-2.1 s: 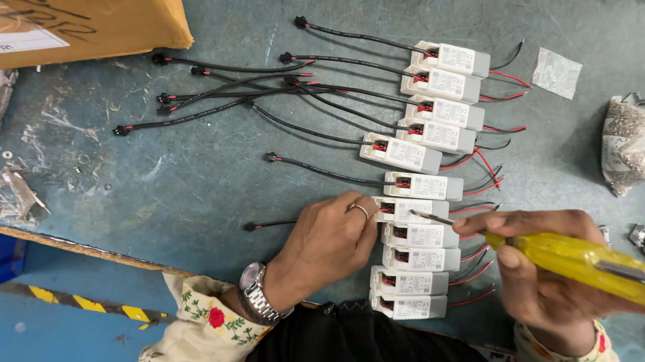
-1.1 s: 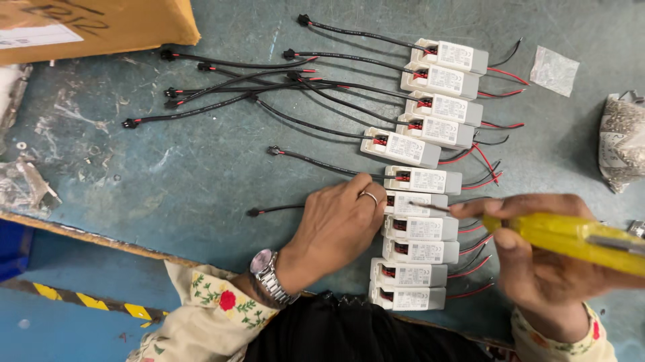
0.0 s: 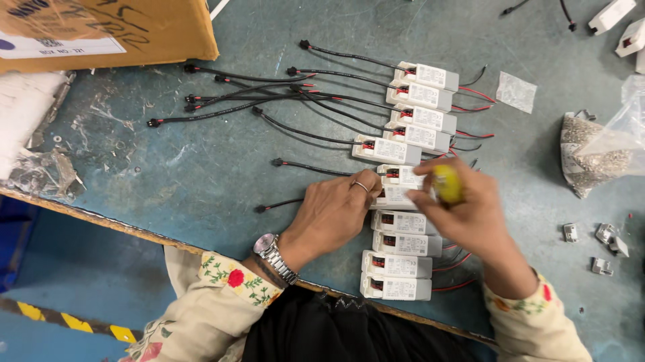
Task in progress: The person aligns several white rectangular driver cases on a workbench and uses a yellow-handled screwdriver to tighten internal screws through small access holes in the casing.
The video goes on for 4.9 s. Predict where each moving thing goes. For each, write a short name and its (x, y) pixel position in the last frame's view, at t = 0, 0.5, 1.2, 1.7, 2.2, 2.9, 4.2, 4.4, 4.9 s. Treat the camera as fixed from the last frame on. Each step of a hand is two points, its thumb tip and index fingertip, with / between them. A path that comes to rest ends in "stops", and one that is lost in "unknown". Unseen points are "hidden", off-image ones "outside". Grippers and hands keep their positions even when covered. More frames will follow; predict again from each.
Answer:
yellow-handled screwdriver: (444, 183) (404, 199) (399, 197) (405, 200) (387, 210) (375, 206) (416, 198) (421, 200) (422, 204)
white rectangular driver case: (397, 198) (381, 203) (379, 204) (382, 202) hidden hidden (391, 195) (398, 198) (397, 199)
black cable with connector: (294, 201) (294, 203) (293, 203) (292, 203) (286, 211) (286, 220) (290, 194) (295, 187) (298, 177)
left hand: (367, 193)/(370, 188) (371, 196)/(368, 190) (369, 196)/(367, 191) (370, 193)/(367, 191) (369, 187)/(365, 184) (355, 189)/(363, 181) (371, 196)/(367, 188) (374, 198)/(370, 191) (374, 201)/(370, 196)
right hand: (418, 192)/(423, 172) (389, 198)/(401, 177) (390, 204)/(397, 185) (394, 202)/(402, 177) (391, 206)/(380, 191) (386, 205)/(373, 187) (406, 208)/(406, 186) (407, 209)/(404, 186) (412, 212)/(406, 188)

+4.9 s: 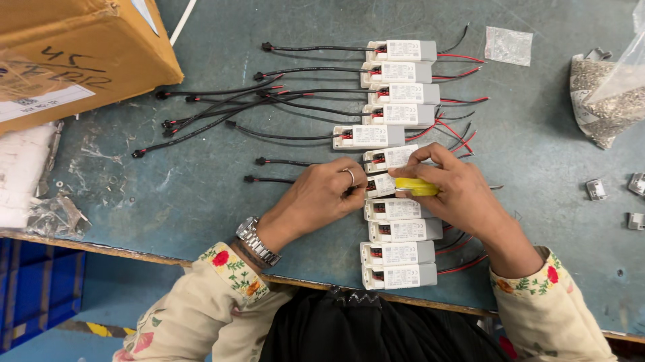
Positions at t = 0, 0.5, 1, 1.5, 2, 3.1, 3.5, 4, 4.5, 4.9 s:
yellow-handled screwdriver: (413, 186) (418, 187) (464, 167) (575, 212) (494, 210) (450, 188) (441, 197) (444, 202) (446, 193) (444, 187)
black cable with connector: (283, 180) (285, 186) (269, 201) hidden hidden hidden hidden (273, 189) (274, 202) (279, 206)
right hand: (405, 196)/(393, 173) (404, 196)/(397, 174) (449, 186)/(439, 152) (508, 206)/(640, 187) (452, 199)/(554, 200) (418, 190)/(497, 175) (409, 196)/(466, 192) (408, 202)/(467, 200) (409, 196)/(469, 187) (410, 191)/(467, 174)

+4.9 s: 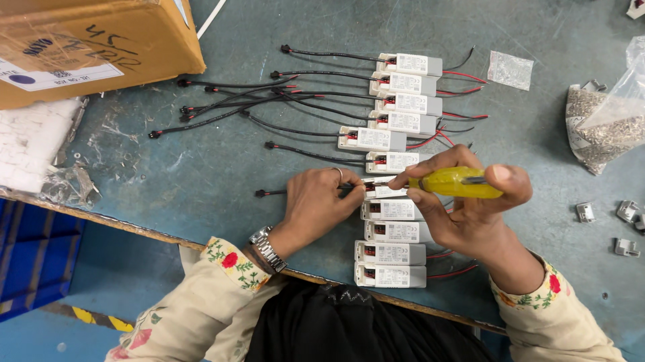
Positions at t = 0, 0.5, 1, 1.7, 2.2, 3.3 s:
yellow-handled screwdriver: (443, 182) (442, 184) (431, 180) (477, 173) (482, 187) (475, 190)
left hand: (361, 189)/(358, 188) (363, 186)/(359, 188) (364, 185)/(360, 184) (360, 181)/(351, 183) stops
right hand: (410, 186)/(468, 168) (407, 187)/(465, 175) (400, 186)/(456, 162) (437, 177)/(453, 153) (439, 186)/(454, 169) (434, 190)/(449, 169)

